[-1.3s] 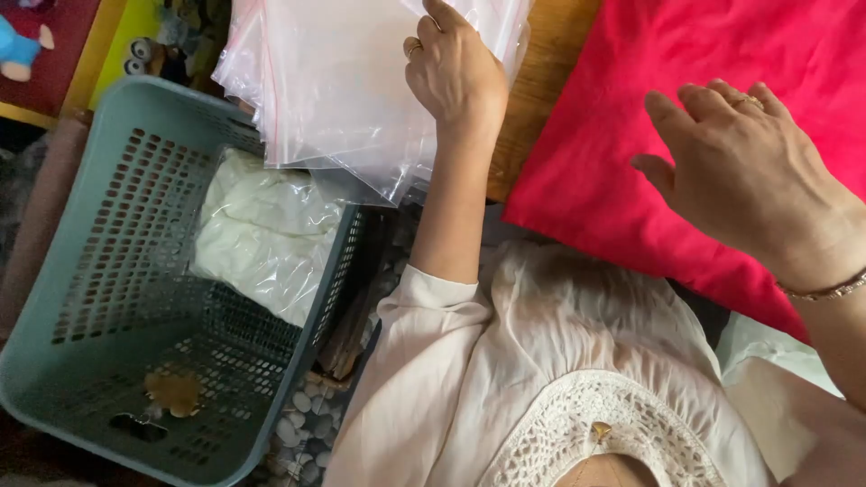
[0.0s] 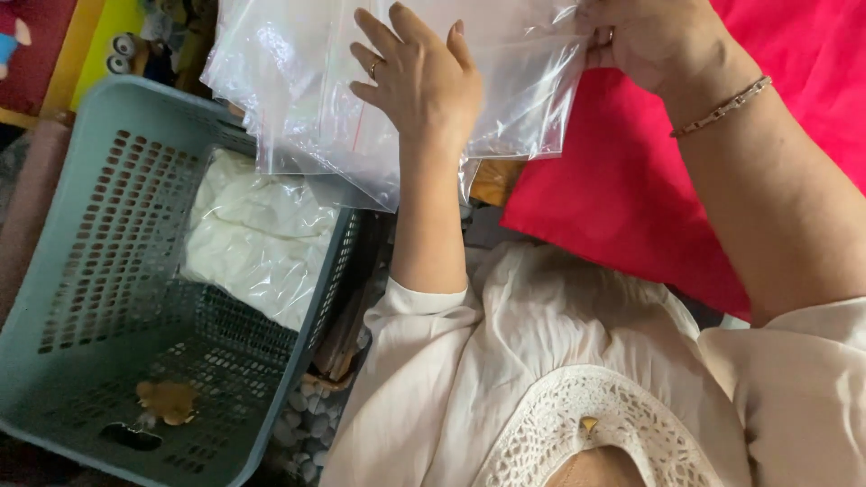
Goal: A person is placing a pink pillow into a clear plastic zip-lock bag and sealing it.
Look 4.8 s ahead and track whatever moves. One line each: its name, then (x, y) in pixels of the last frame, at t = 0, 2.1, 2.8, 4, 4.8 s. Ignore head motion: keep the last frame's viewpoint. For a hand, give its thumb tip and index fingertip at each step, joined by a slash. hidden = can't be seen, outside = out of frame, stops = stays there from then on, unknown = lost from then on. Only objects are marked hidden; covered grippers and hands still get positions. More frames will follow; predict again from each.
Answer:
clear plastic zip-lock bag: (467, 68) (594, 67) (611, 66) (621, 90) (623, 78)
left hand: (451, 27)/(400, 9) (680, 95)/(690, 9) (633, 26)/outside (766, 146)/outside (690, 79)/(747, 0)
right hand: (577, 21)/(574, 6) (711, 33)/(674, 74) (710, 96)/(700, 118) (654, 152)/(634, 137) unknown

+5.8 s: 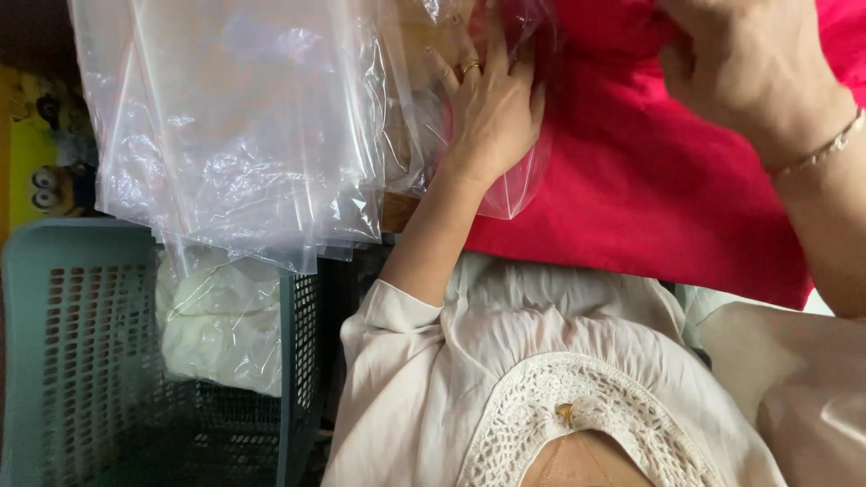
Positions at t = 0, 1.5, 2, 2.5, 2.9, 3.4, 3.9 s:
pink pillow: (663, 135) (693, 102) (685, 94) (677, 84) (649, 91) (646, 100) (641, 105)
clear plastic zip-lock bag: (460, 95) (456, 98) (472, 88) (478, 78) (488, 86) (503, 87) (501, 88)
left hand: (540, 84)/(534, 38) (492, 47)/outside (552, 75)/outside (560, 72)/outside (589, 66)/outside (627, 88)/(651, 16) (664, 78)/outside
right hand: (698, 44)/(697, 37) (766, 60)/outside unknown

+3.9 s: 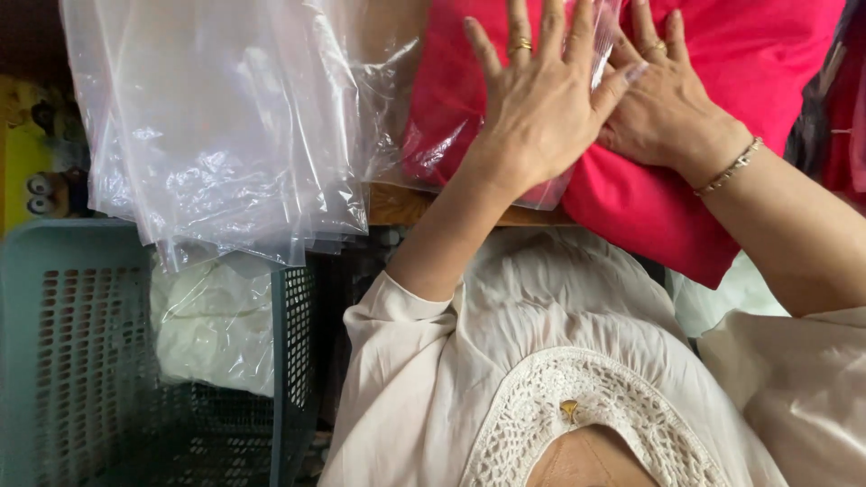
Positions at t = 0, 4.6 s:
pink pillow: (616, 95) (683, 90)
clear plastic zip-lock bag: (480, 81) (588, 82)
left hand: (634, 66)/outside (830, 86)/(760, 5)
right hand: (562, 127)/(563, 27) (838, 67)/(840, 69)

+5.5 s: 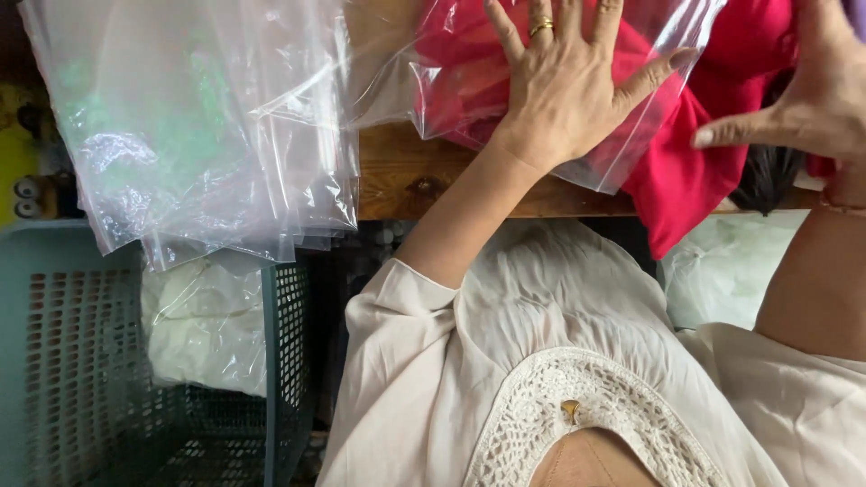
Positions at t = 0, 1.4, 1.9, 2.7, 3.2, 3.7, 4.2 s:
pink pillow: (629, 74) (601, 94) (538, 69) (524, 56) (583, 68) (533, 67) (538, 73)
clear plastic zip-lock bag: (541, 68) hidden hidden (550, 62) (589, 74) (576, 78) (573, 75)
right hand: (699, 135)/outside (721, 93)/(720, 48) (670, 102)/(679, 57) (623, 79)/(626, 64) unknown

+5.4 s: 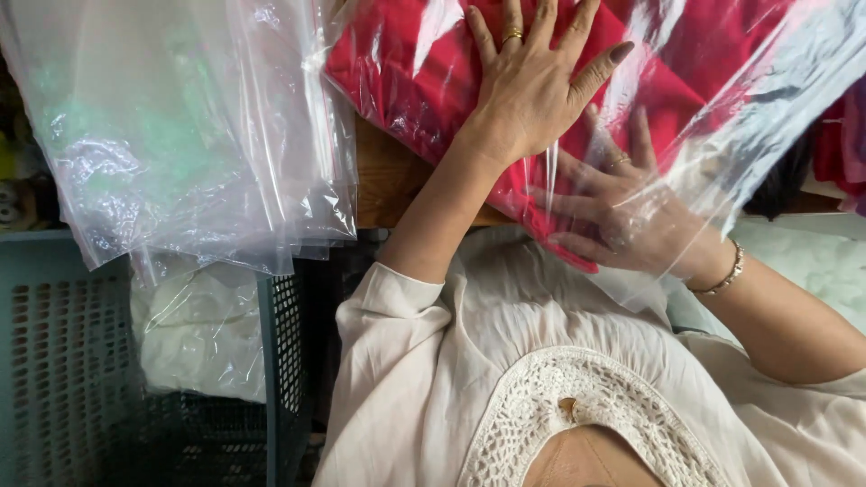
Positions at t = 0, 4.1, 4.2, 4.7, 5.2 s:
pink pillow: (555, 81) (561, 68) (558, 62) (551, 75) (544, 88)
clear plastic zip-lock bag: (589, 95) (583, 70) (580, 64) (572, 76) (565, 89)
left hand: (620, 59)/outside outside outside (596, 2)/outside unknown
right hand: (552, 238)/(522, 192) (623, 11)/outside (618, 13)/outside (612, 36)/outside (618, 39)/outside

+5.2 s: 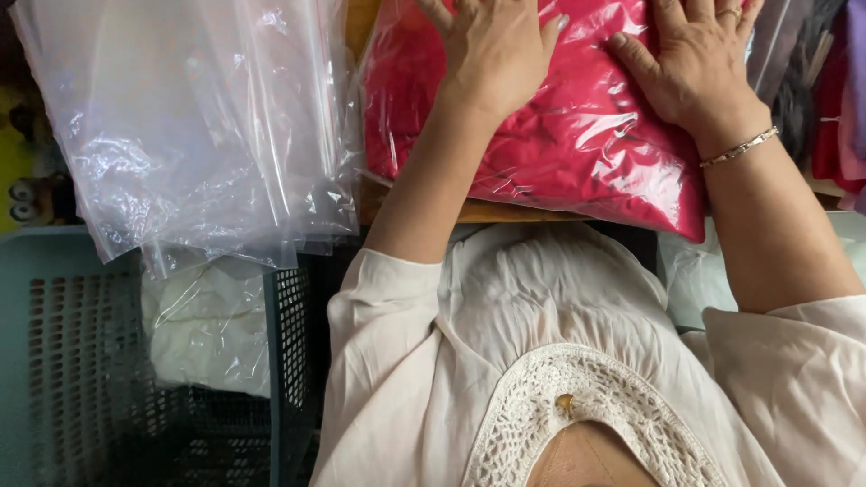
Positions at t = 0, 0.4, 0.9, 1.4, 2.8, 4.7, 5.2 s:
pink pillow: (541, 88) (551, 87) (534, 83) (529, 71) (523, 79) hidden hidden
clear plastic zip-lock bag: (562, 88) (564, 87) (553, 83) (549, 72) (544, 80) (537, 87) hidden
right hand: (611, 39)/outside (580, 132)/(629, 45) (557, 112)/(595, 22) (586, 156)/(661, 81) (672, 158)/(680, 115) (686, 19)/(695, 21) unknown

